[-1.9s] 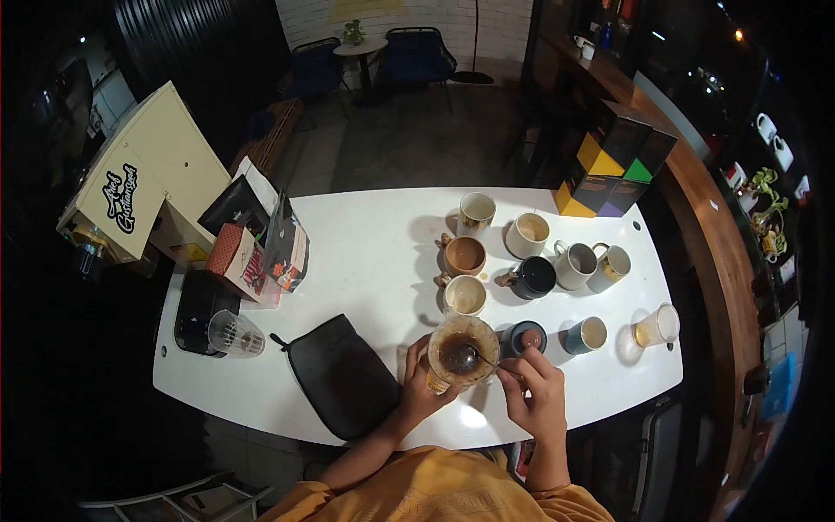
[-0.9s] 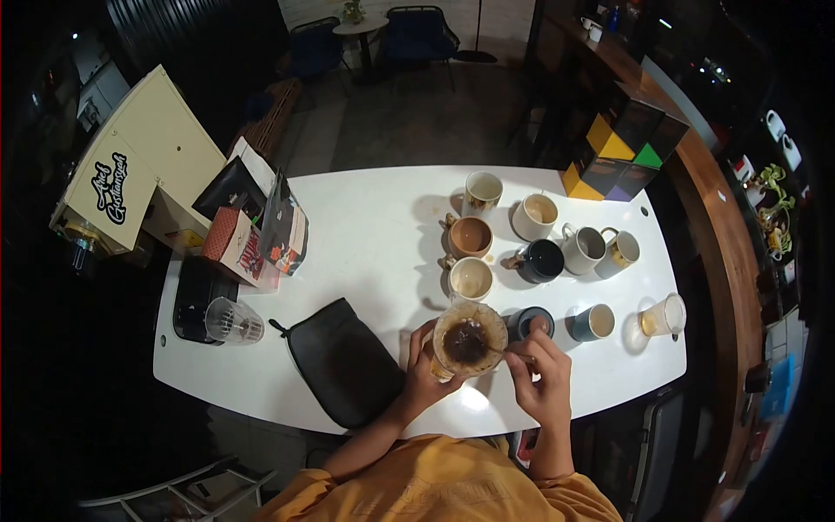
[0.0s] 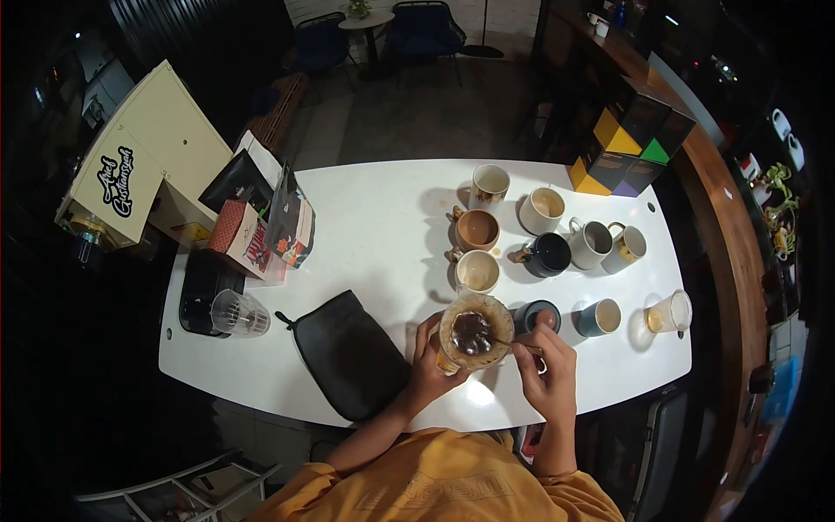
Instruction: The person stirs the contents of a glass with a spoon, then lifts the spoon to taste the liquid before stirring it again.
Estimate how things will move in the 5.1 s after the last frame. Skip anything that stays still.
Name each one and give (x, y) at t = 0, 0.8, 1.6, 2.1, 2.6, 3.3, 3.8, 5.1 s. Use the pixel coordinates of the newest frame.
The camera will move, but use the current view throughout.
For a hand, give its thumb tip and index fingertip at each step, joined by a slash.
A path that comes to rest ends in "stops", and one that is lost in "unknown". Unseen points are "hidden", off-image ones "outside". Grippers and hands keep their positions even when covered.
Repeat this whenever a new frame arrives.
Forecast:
metal spoon: (506, 345) (515, 340) (510, 336) (509, 340) (506, 352) (503, 350) (501, 362) (499, 366)
right hand: (517, 345)/(518, 345) (529, 349)/(532, 345) (534, 326)/(531, 342) (521, 347)/(525, 346) (511, 360)/(519, 358) (510, 355)/(515, 356) (509, 370)/(516, 369) (506, 380)/(512, 375)

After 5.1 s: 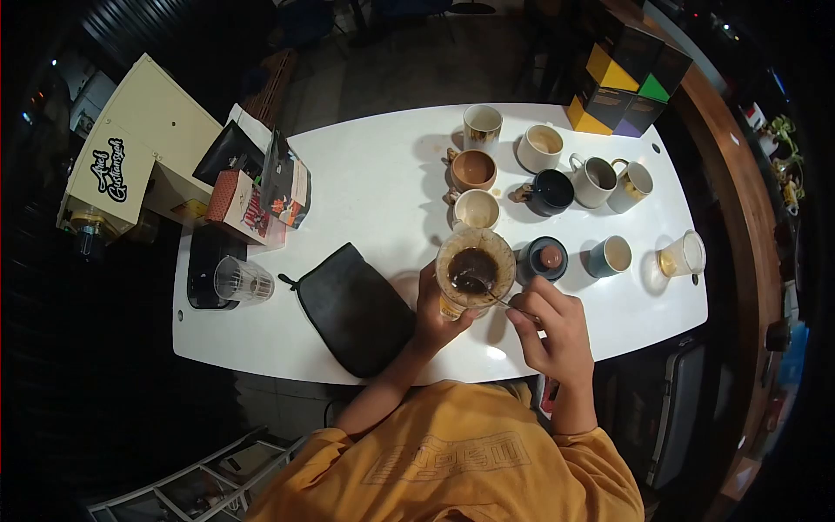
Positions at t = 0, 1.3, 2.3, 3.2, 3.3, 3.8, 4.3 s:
metal spoon: (500, 301) (501, 295) (503, 293) (506, 289) (505, 290) (515, 280) (503, 289)
right hand: (508, 317)/(514, 311) (507, 308)/(515, 303) (511, 305)/(514, 302) (515, 305)/(521, 300) (515, 307)/(521, 300) (519, 293)/(526, 291) (514, 296)/(515, 294)

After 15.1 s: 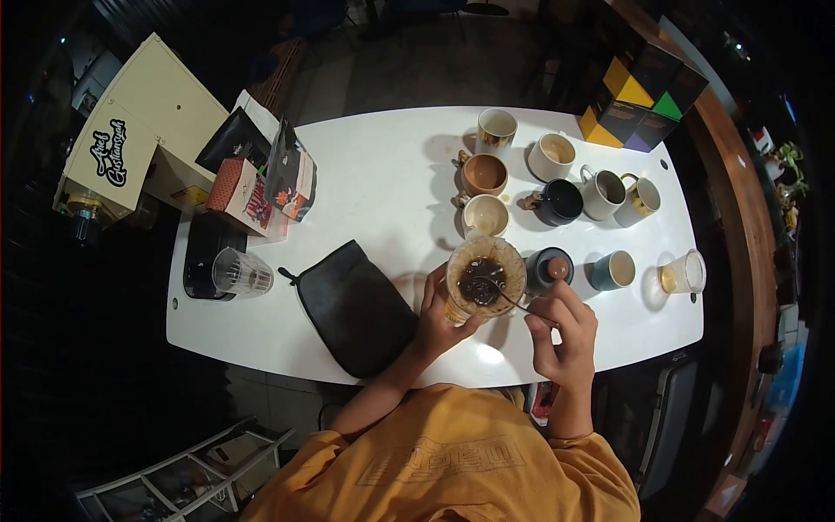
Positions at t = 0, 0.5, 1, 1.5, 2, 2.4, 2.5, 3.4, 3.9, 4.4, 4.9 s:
metal spoon: (515, 304) (515, 297) (519, 293) (513, 306) (518, 296) (525, 289) (517, 295) (511, 310) (526, 292) (510, 307) (510, 303)

